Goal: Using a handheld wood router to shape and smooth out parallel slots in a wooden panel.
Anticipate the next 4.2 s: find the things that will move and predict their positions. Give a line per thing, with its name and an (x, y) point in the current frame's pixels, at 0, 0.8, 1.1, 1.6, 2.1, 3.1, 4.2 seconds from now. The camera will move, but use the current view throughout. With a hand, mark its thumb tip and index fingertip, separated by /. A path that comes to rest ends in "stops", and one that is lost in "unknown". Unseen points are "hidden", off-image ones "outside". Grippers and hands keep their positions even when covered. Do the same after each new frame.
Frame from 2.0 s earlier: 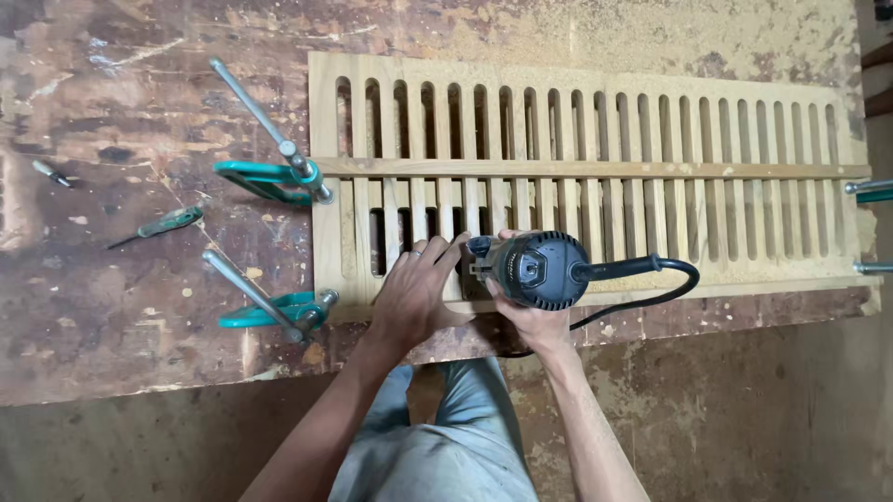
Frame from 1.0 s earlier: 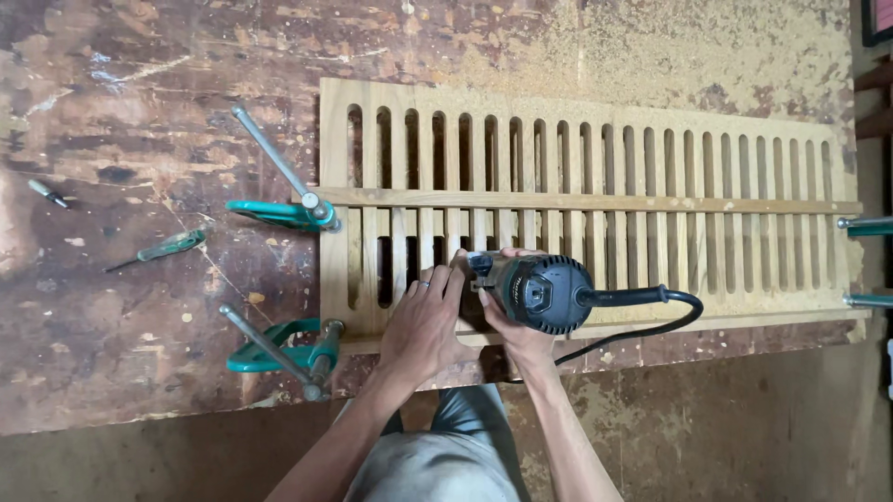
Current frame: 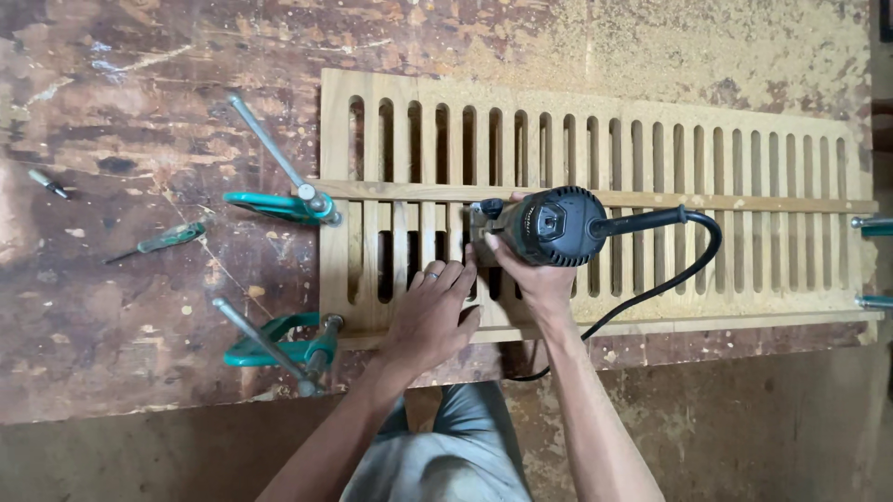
black and teal corded trim router: (547, 229) (545, 280) (545, 310) (537, 306) (537, 231) (543, 281) (543, 213)
left hand: (477, 313)/(474, 267) (485, 352)/(476, 299) (476, 354)/(472, 321) (464, 327)/(464, 282) (477, 270)/(470, 233) (477, 317)/(477, 278) (489, 297)/(476, 250)
right hand: (478, 237)/(518, 204) (492, 282)/(515, 258) (491, 313)/(520, 283) (488, 304)/(521, 276) (481, 247)/(505, 224) (493, 275)/(511, 251) (507, 224)/(520, 203)

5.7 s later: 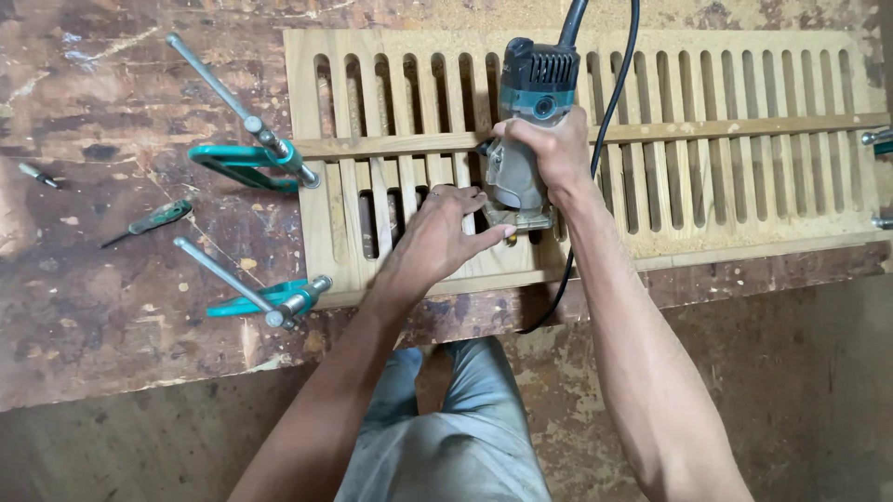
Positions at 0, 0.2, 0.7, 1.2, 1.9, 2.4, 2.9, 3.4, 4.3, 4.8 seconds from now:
black and teal corded trim router: (530, 128) (537, 134) (551, 185) (550, 198) (553, 192) (552, 181) (552, 167) (557, 164) (554, 200) (556, 208)
left hand: (503, 233)/(483, 202) (504, 238)/(482, 201) (498, 254)/(483, 216) (486, 256)/(480, 216) (487, 238)/(481, 198) (489, 225)/(479, 188) (487, 215)/(479, 178) (493, 217)/(482, 182) (510, 262)/(489, 224) (500, 299)/(485, 224)
right hand: (489, 125)/(503, 118) (494, 135)/(516, 137) (498, 200)/(506, 180) (500, 214)/(515, 182) (500, 203)/(520, 172) (495, 188)/(517, 162) (492, 176)/(515, 143) (495, 174)/(520, 137) (491, 195)/(519, 164) (498, 223)/(520, 195)

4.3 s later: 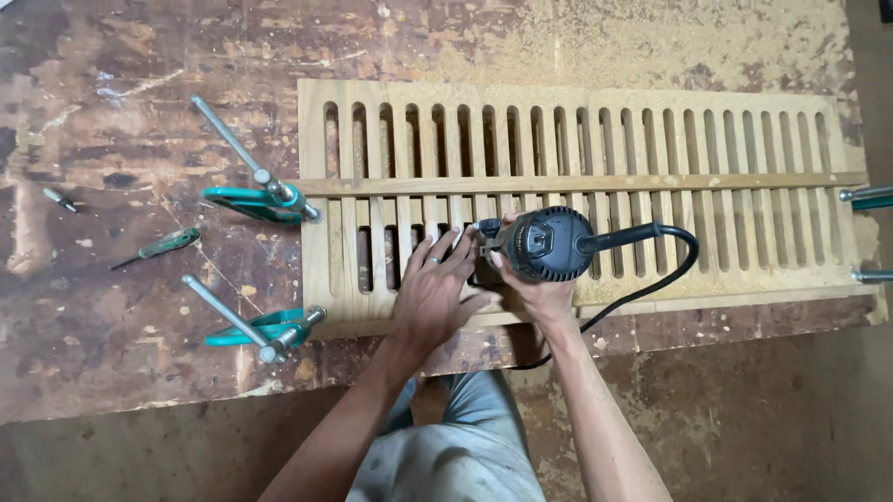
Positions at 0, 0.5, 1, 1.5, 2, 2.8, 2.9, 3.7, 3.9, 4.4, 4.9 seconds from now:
black and teal corded trim router: (539, 245) (541, 253) (543, 265) (539, 236) (540, 272) (537, 291) (537, 293) (529, 208) (536, 208) (533, 231) (536, 270)
left hand: (495, 302)/(477, 264) (486, 336)/(474, 263) (490, 324)/(477, 290) (469, 337)/(467, 317) (475, 327)/(470, 247) (483, 333)/(470, 251) (482, 334)/(469, 252) (474, 253)/(467, 234) (483, 255)/(473, 238) (477, 277)/(472, 254) (484, 307)/(476, 286)
right hand: (479, 238)/(506, 212) (485, 264)/(507, 239) (491, 275)/(521, 239) (487, 248)/(507, 220) (487, 281)/(516, 247) (484, 272)/(515, 246) (485, 270)/(515, 243) (475, 223)/(496, 191) (485, 229)/(506, 192) (487, 239)/(502, 214) (493, 278)/(508, 253)

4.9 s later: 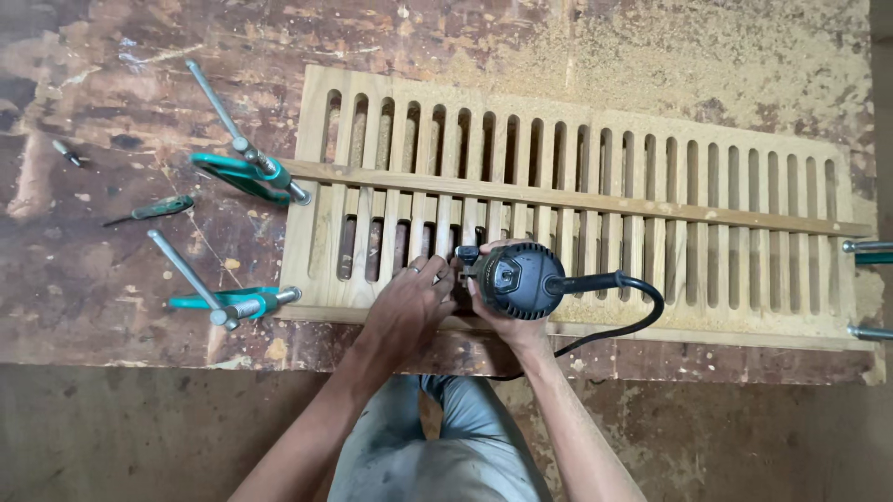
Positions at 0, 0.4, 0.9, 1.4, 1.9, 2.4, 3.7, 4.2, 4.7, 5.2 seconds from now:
black and teal corded trim router: (512, 280) (515, 247) (513, 202) (507, 185) (502, 177) (533, 185) (550, 233) (550, 255) (551, 253) (548, 245)
left hand: (456, 311)/(452, 289) (457, 298)/(456, 258) (462, 286)/(453, 255) (463, 270)/(457, 244) (477, 257)/(473, 247) (500, 267)/(494, 243) (484, 295)/(484, 253) (480, 299)/(482, 259) (480, 291)/(479, 256) (478, 279)/(478, 246)
right hand: (467, 283)/(485, 259) (470, 257)/(485, 239) (470, 210)/(494, 195) (474, 172)/(496, 174) (473, 167)/(488, 163) (505, 172)/(519, 170) (500, 231)/(526, 228) (505, 259)/(519, 239) (504, 257)/(528, 230) (492, 243)/(516, 224)

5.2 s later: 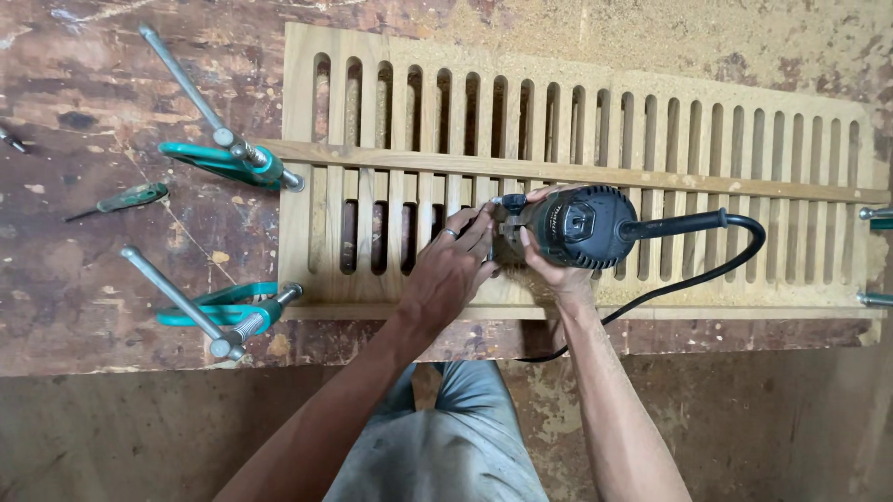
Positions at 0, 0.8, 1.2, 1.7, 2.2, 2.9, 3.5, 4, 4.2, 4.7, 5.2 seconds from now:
black and teal corded trim router: (572, 227) (575, 204) (576, 203) (578, 197) (575, 213) (574, 233) (566, 262) (577, 265) (579, 252) (579, 278) (579, 277)
left hand: (494, 264)/(493, 228) (494, 243)/(492, 208) (502, 246)/(498, 209) (505, 248)/(499, 221) (504, 263)/(498, 231) (542, 343)/(539, 315) (432, 333)/(419, 308) (535, 352)/(539, 329) (554, 346)/(547, 310) (426, 328)/(409, 299) (505, 346)/(507, 306)
right hand: (511, 227)/(539, 206) (514, 208)/(542, 179) (516, 209)/(544, 180) (521, 207)/(553, 178) (524, 229)/(564, 197) (516, 245)/(544, 216) (504, 267)/(534, 245) (525, 277)/(561, 225) (527, 262)/(557, 218) (528, 279)/(559, 240) (526, 279)/(556, 238)

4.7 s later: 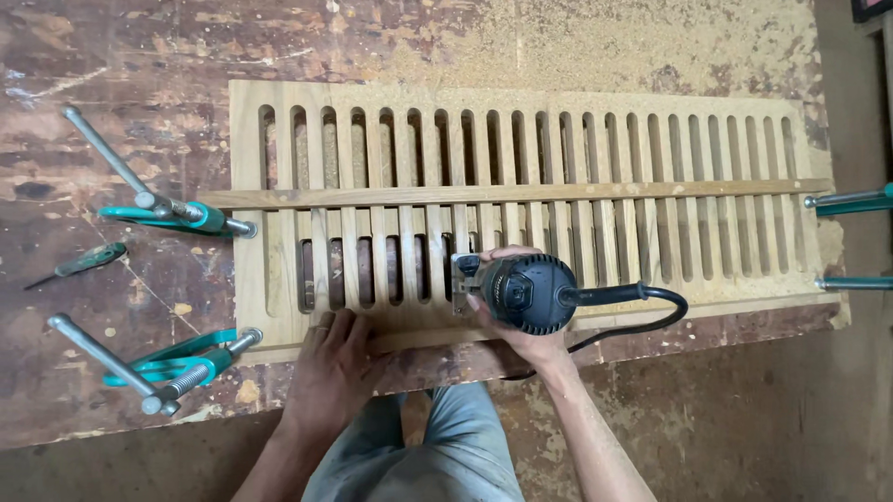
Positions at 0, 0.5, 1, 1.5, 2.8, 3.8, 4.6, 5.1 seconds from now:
black and teal corded trim router: (519, 293) (520, 293) (517, 272) (519, 305) (510, 244) (512, 246) (522, 227) (520, 281)
left hand: (388, 357)/(370, 330) (466, 367)/(465, 327) (453, 353)/(432, 305) (443, 352)/(443, 262) (454, 317)/(447, 257) (454, 281)/(448, 240) (458, 271)/(449, 232) (456, 320)/(452, 277)
right hand: (472, 299)/(496, 258) (471, 299)/(493, 257) (471, 281)/(491, 242) (467, 311)/(489, 272) (461, 255)/(479, 232) (459, 260)/(482, 235) (465, 236)/(497, 202) (469, 286)/(501, 253)

